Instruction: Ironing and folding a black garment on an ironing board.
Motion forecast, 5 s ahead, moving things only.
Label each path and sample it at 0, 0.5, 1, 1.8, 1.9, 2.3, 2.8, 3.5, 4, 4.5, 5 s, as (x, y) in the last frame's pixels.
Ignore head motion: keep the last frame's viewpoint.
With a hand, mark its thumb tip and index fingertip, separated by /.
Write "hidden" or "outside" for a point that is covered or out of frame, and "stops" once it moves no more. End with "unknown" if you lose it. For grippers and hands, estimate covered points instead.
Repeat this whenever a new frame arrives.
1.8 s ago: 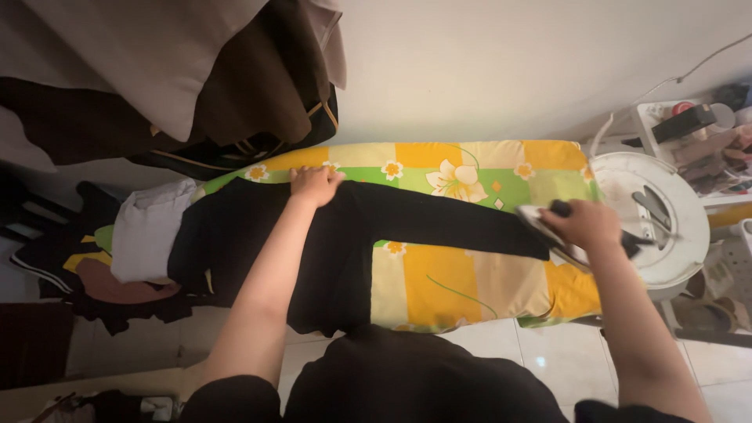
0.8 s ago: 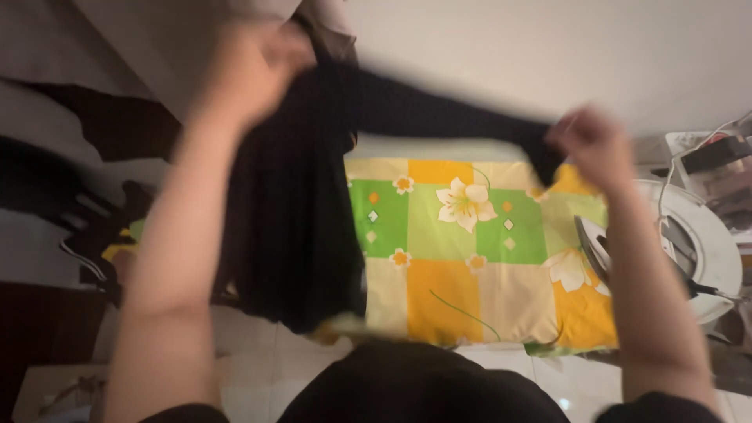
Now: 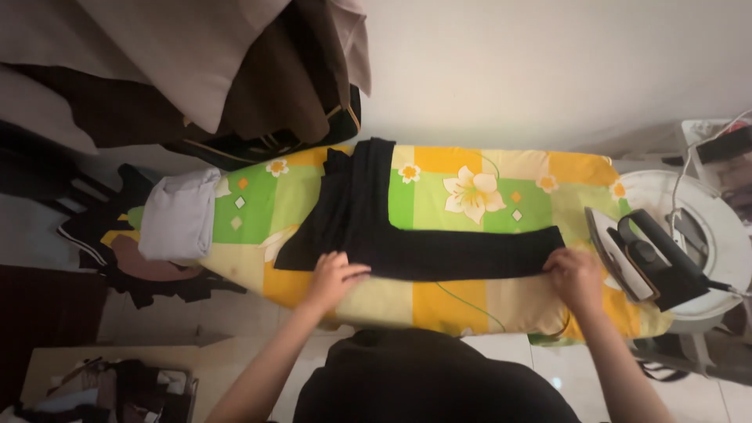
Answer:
black and silver clothes iron: (644, 258) (644, 258) (644, 258) (498, 252) (492, 244) (462, 247) (412, 240) (373, 255) (405, 254) (460, 259) (513, 258)
left hand: (361, 275)/(365, 267) (352, 279)/(333, 278) (349, 276)/(325, 271) (331, 275)/(312, 272) (332, 275)/(312, 272) (332, 276)/(317, 269) (331, 276)/(315, 267) (326, 269)/(331, 262) (327, 267)/(337, 258) (346, 262)/(348, 259) (363, 256)/(354, 256)
right hand: (559, 265)/(551, 265) (549, 242)/(566, 245) (592, 239)/(620, 235) (478, 249)/(506, 245) (466, 235)/(496, 237) (435, 239)/(464, 242) (389, 229)/(417, 233) (367, 262)/(393, 258) (398, 250)/(425, 254) (445, 248)/(470, 253) (483, 254)/(511, 257)

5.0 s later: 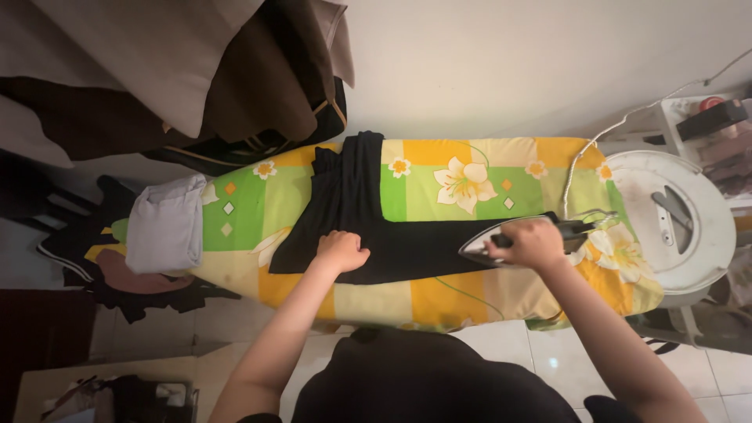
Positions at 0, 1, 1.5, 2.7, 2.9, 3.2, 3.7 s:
black long-sleeved shirt: (364, 223) (364, 223) (364, 223) (364, 223) (364, 223) (368, 221) (388, 210)
black and silver clothes iron: (521, 242) (638, 214) (679, 180) (681, 198) stops
left hand: (364, 252)/(355, 253) (365, 244)/(357, 250) (356, 261)/(357, 255) (348, 264)/(349, 262) (348, 264)/(349, 261) (354, 252)/(358, 250) (443, 251)/(438, 238)
right hand: (486, 241)/(514, 242) (620, 176)/(647, 194) (727, 185)/(710, 181) (747, 215)/(730, 202) (740, 215)/(712, 207) (733, 213)/(727, 205) (455, 240)/(443, 221)

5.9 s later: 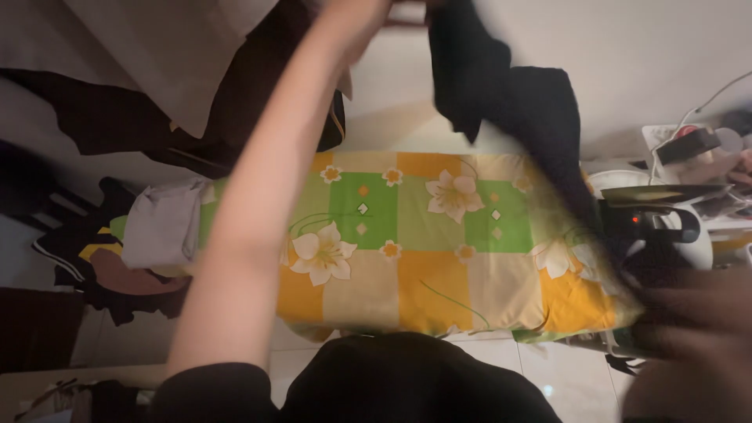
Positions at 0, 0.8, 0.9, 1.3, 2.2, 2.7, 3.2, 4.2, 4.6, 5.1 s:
black long-sleeved shirt: (523, 106) (427, 216) (427, 216) (435, 226) (443, 244) (454, 246) (433, 231) stops
black and silver clothes iron: (652, 219) (652, 219) (652, 219) (652, 219) (652, 219) (652, 219) (652, 219) (652, 219) (629, 166) (478, 270)
left hand: (381, 2)/outside (335, 232)/(318, 241) (344, 253)/(324, 260) (329, 263)/(319, 263) (363, 156)/(338, 158) (352, 158)/(339, 157) (346, 215)/(323, 225) (332, 265)/(314, 272) (320, 247)/(307, 252) (319, 248)/(307, 251)
right hand: (581, 339)/(563, 313) (520, 240)/(542, 237) (522, 248)/(557, 249) (557, 266)/(563, 278) (524, 177)/(544, 176) (545, 159)/(555, 159) (550, 220)/(556, 232) (630, 243)/(676, 237) (624, 185)/(642, 181) (454, 268)/(472, 257)

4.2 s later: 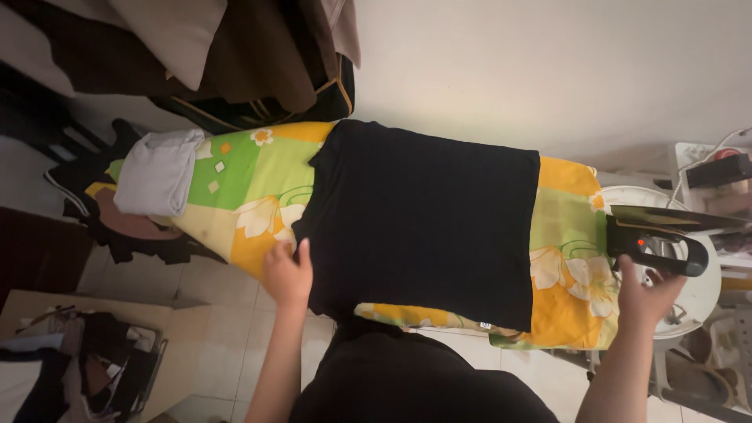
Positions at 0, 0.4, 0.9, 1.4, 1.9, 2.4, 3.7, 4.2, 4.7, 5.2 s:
black and silver clothes iron: (657, 240) (635, 179) (451, 267) (489, 192) (396, 171) (362, 219) (536, 264) (626, 250) (626, 243) (634, 248)
left hand: (306, 241)/(287, 245) (299, 221)/(286, 224) (298, 221)/(286, 223) (291, 223)/(284, 226) (290, 225)/(285, 230) (288, 225)/(283, 230) (291, 224)/(286, 226) (301, 250)/(289, 259) (341, 315)/(332, 303) (341, 323)/(337, 315)
right hand: (626, 261)/(678, 262) (627, 199)/(648, 197) (427, 262)/(450, 252) (467, 179)/(491, 177) (374, 158)/(404, 156) (342, 228)/(362, 209) (516, 255)/(545, 256) (621, 206)/(652, 225) (623, 230)/(648, 233) (519, 312)/(535, 322)

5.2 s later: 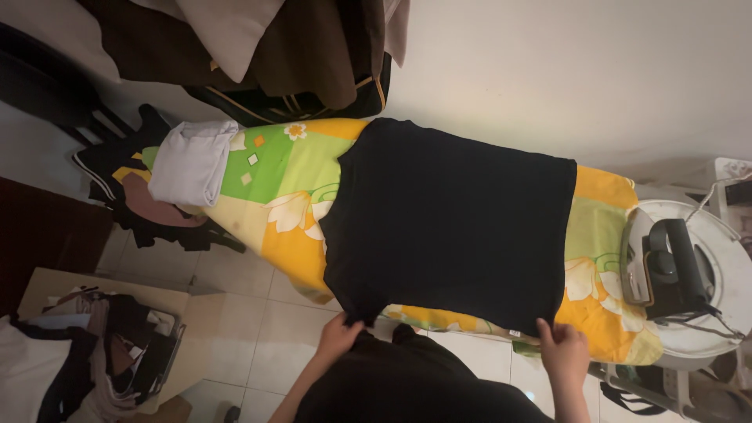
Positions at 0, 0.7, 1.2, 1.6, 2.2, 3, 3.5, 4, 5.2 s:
black long-sleeved shirt: (447, 226) (449, 224) (451, 189) (449, 180) (464, 178) (453, 194) (444, 225) (435, 218) (435, 218)
black and silver clothes iron: (667, 267) (667, 267) (667, 267) (667, 267) (667, 267) (667, 267) (667, 267) (667, 267) (509, 264)
left hand: (360, 322)/(356, 314) (278, 338)/(290, 345) (310, 78)/(319, 84) (429, 3)/(415, 16) (427, 34)/(403, 28) (337, 174)/(331, 179) (339, 207)/(327, 205) (352, 169)/(344, 178) (342, 213)/(318, 207)
right hand: (540, 322)/(556, 333) (574, 317)/(567, 312) (602, 244)/(588, 241) (590, 193)/(578, 189) (580, 170)/(588, 167) (579, 239)/(584, 252) (563, 256)/(576, 268) (562, 220)/(574, 235) (477, 265)/(511, 260)

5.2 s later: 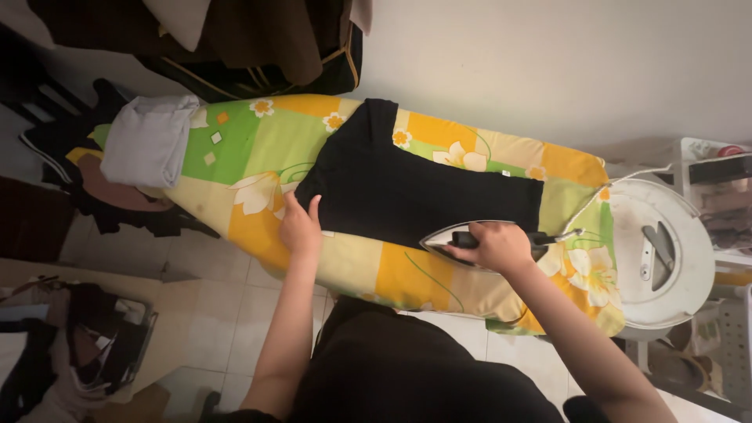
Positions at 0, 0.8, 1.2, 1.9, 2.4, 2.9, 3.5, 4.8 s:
black long-sleeved shirt: (405, 197) (405, 197) (405, 197) (405, 197) (405, 197) (405, 197) (405, 197) (428, 208)
black and silver clothes iron: (482, 246) (443, 242) (422, 240) (395, 233) (476, 250) (642, 273) (627, 245) (652, 268)
left hand: (316, 196)/(291, 191) (304, 197)/(290, 193) (305, 199)/(292, 195) (308, 198)/(296, 195) (304, 198)/(293, 193) (302, 191)/(288, 184) (376, 135)/(362, 130) (363, 139)/(364, 129)
right hand: (452, 247)/(486, 242) (406, 243)/(440, 240) (386, 243)/(419, 239) (357, 243)/(389, 235) (438, 250)/(473, 249) (636, 234)/(666, 260) (624, 208)/(650, 231) (652, 284)/(692, 305)

